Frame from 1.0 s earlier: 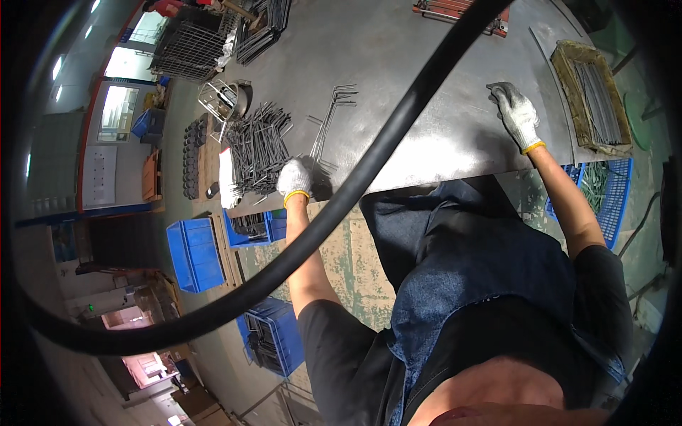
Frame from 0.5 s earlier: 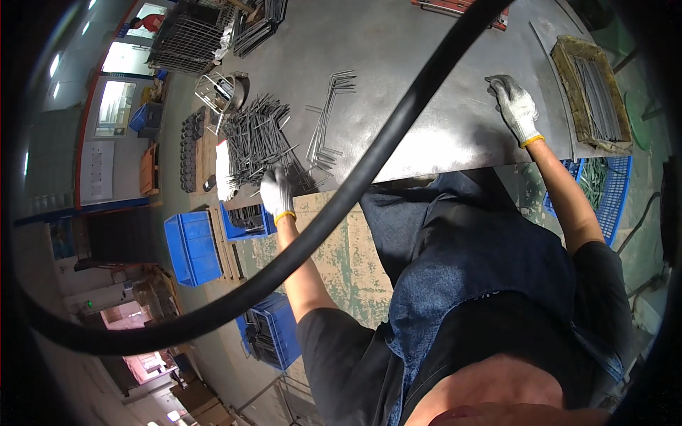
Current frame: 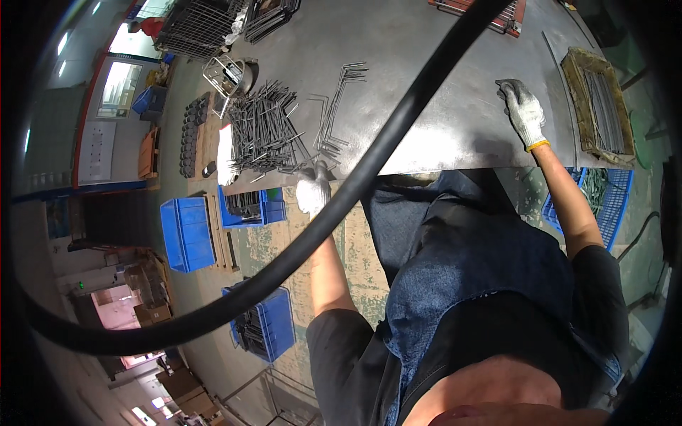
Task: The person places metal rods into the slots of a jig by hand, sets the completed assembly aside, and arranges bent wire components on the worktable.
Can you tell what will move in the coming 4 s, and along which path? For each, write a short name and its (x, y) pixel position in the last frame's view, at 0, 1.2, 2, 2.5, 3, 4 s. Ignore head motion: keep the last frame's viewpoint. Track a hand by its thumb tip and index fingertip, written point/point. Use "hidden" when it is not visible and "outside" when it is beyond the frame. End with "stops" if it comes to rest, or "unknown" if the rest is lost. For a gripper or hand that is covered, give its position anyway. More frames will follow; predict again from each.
left hand: (320, 163)/(310, 174) (301, 166)/(293, 169) (300, 156)/(290, 158) (299, 164)/(293, 158) (315, 175)/(305, 178) (328, 110)/(306, 102)

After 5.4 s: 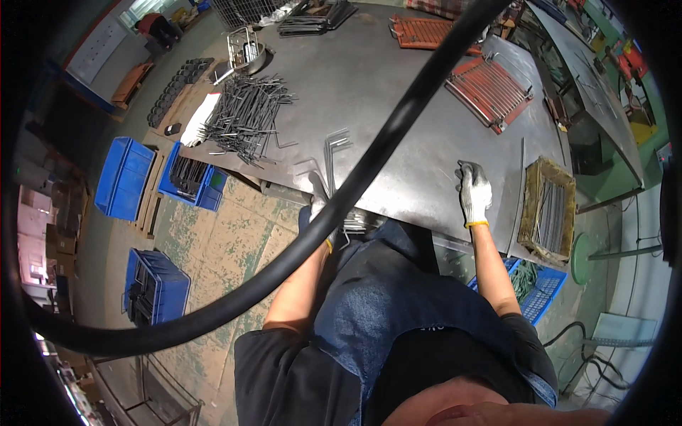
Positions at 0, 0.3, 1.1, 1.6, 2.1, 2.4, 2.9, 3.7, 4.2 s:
bunch of bent metal wires: (331, 181) (332, 156) (332, 112) (297, 112) (254, 108) hidden hidden hidden hidden
left hand: (333, 195)/(322, 191) (342, 150)/(352, 151) (349, 119)/(354, 117) (314, 111)/(303, 124) (262, 116)/(250, 120) (263, 99)/(264, 104) (259, 113)/(248, 101) (323, 128)/(318, 118) (324, 127)/(319, 119)
right hand: (467, 167)/(464, 164) (468, 167)/(464, 163) (468, 169)/(464, 166) (467, 169)/(464, 166) (468, 171)/(465, 169) (469, 171)/(467, 169) (468, 170)/(466, 168) (481, 164)/(477, 162) (481, 162)/(477, 161)

